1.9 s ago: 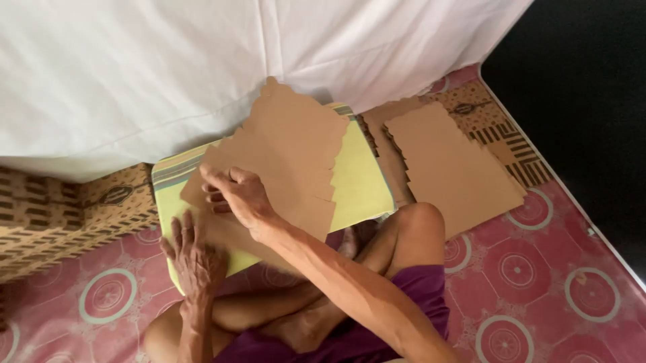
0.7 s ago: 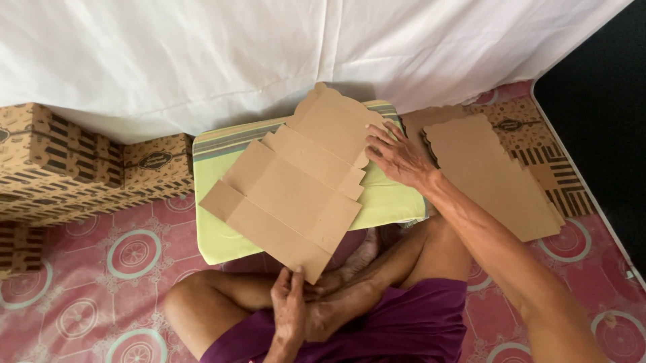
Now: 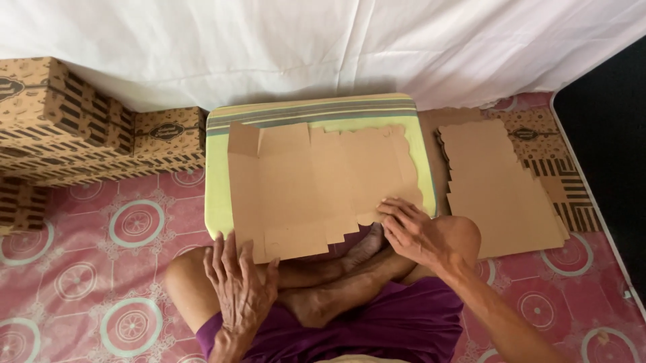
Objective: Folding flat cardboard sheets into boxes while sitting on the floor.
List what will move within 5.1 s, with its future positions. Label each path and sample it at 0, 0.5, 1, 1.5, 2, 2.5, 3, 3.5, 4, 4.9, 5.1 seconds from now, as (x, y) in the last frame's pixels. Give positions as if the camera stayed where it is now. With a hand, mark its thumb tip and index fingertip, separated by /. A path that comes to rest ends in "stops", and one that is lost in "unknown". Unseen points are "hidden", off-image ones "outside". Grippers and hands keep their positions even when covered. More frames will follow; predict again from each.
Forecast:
printed brown cardboard box blank: (319, 188) (320, 187) (319, 185) (320, 175) stops
left hand: (276, 257)/(248, 241) (244, 249)/(257, 229) (255, 248)/(265, 237) (273, 211)/(266, 195) (260, 224)/(272, 207) (277, 233)/(289, 210) (306, 239)/(303, 213) (300, 225)/(324, 210) (303, 228)/(324, 210) (314, 230)/(323, 209) (301, 235)/(324, 207)
right hand: (385, 220)/(383, 219) (369, 223)/(360, 213) (367, 213)/(358, 215) (353, 211)/(350, 203) (354, 213)/(350, 207) (353, 229)/(352, 206) (354, 231)/(344, 209) (356, 237)/(345, 210) (426, 214)/(416, 204) (410, 200)/(447, 165) (408, 206)/(399, 202)

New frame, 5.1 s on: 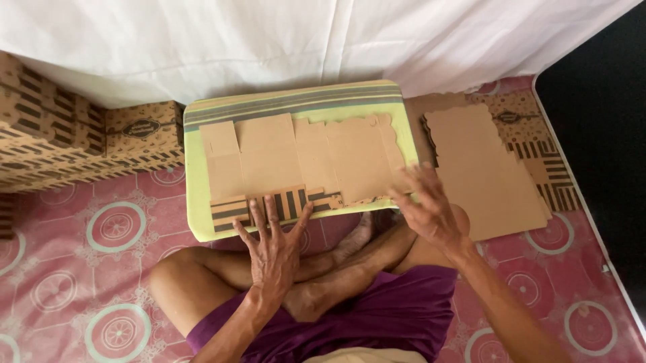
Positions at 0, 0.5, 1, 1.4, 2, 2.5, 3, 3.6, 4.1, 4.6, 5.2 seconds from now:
printed brown cardboard box blank: (304, 168) (305, 170) (304, 169) (304, 169) (304, 169) (304, 168) (305, 168) (309, 183) (306, 203) (301, 190) (301, 161)
left hand: (288, 232)/(310, 203) (293, 234)/(307, 203) (289, 231)/(308, 200) (286, 222)/(300, 195) (287, 218)/(289, 198) (265, 230)/(275, 212) (254, 227)/(265, 210) (239, 246)/(258, 216) (225, 264)/(247, 234) (226, 205)/(239, 203) (234, 145)/(235, 144)
right hand: (396, 196)/(386, 193) (369, 215)/(370, 184) (366, 210)/(354, 190) (364, 208)/(354, 189) (369, 204)/(355, 189) (368, 210)/(356, 190) (375, 198)/(359, 187) (384, 203)/(371, 198) (387, 220)/(372, 208) (365, 184)/(336, 175) (343, 131)/(327, 130)

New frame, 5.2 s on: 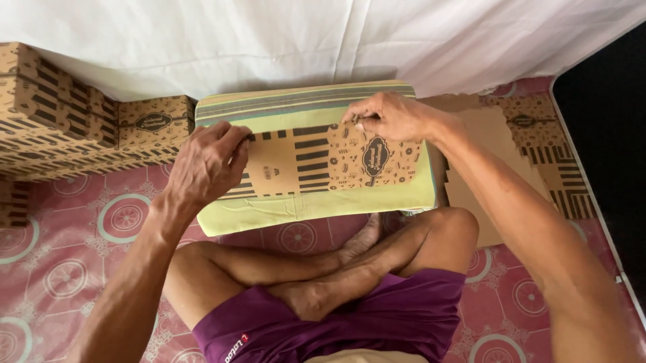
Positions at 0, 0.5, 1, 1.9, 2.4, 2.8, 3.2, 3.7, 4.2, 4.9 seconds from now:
left hand: (248, 142)/(249, 140) (249, 126)/(246, 128) (258, 129)/(249, 137) (256, 131)/(247, 134) stops
right hand: (358, 130)/(342, 129) (346, 121)/(334, 118) (341, 129)/(333, 130) (313, 129)/(315, 127) (352, 122)/(356, 117) (370, 113)/(376, 115) (369, 120)/(373, 112) (405, 192)/(384, 165) (379, 207)/(366, 175) (338, 219)/(319, 187)

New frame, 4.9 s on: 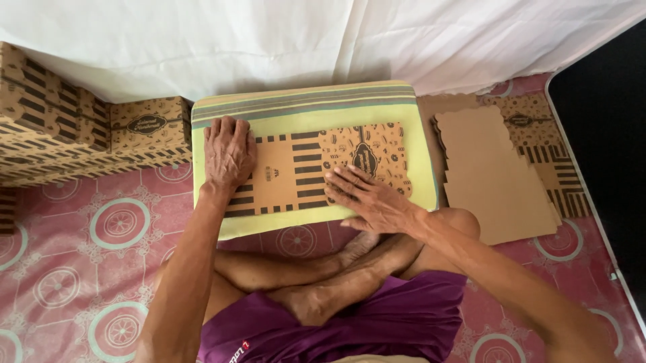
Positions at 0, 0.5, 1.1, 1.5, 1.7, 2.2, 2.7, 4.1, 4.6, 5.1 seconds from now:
left hand: (251, 132)/(244, 134) (250, 132)/(244, 134) (274, 151)/(269, 135) (324, 168)/(319, 139) (288, 168)/(280, 140) (228, 172)/(213, 146) (337, 164)/(338, 134) (283, 160)/(274, 130) stops
right hand: (341, 223)/(321, 192) (327, 185)/(322, 148) (323, 176)/(324, 136) (333, 168)/(325, 138) (330, 167)/(325, 136) (331, 166)/(331, 137) (347, 161)/(341, 134) (322, 173)/(310, 139) (407, 163)/(396, 129) (317, 160)/(317, 131)

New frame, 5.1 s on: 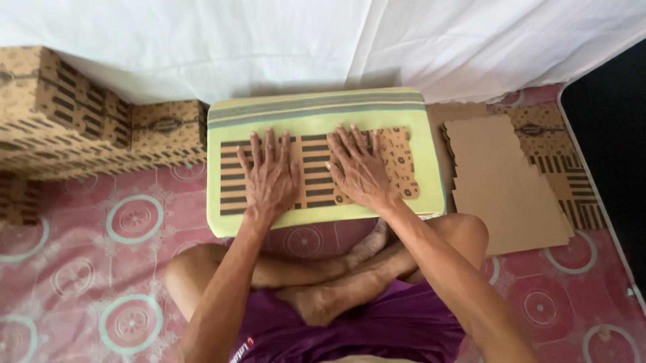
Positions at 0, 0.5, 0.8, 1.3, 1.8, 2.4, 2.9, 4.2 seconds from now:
left hand: (295, 163)/(287, 135) (321, 161)/(319, 134) (272, 164)/(264, 136) (274, 164)/(262, 144) (281, 164)/(279, 135) (238, 169)/(228, 142) (238, 170)/(228, 142) (240, 179)/(227, 152)
right hand: (326, 163)/(327, 135) (336, 162)/(330, 134) (341, 163)/(340, 133) (347, 162)/(347, 131) (349, 160)/(350, 132) (302, 169)/(309, 138) (372, 159)/(388, 128) (373, 162)/(376, 131)

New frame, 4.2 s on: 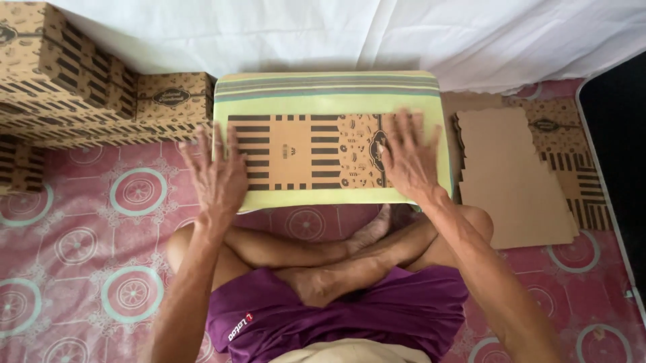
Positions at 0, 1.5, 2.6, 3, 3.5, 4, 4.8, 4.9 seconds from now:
left hand: (244, 156)/(232, 127) (294, 181)/(268, 151) (265, 132)/(240, 100) (285, 143)/(269, 115) (301, 150)/(274, 120) (306, 156)/(284, 120) stops
right hand: (381, 146)/(386, 114) (324, 158)/(327, 124) (325, 160)/(328, 127) (324, 161)/(324, 129) (301, 182)/(314, 151) (385, 181)/(387, 156) (326, 150)/(333, 120) (313, 150)/(317, 119)

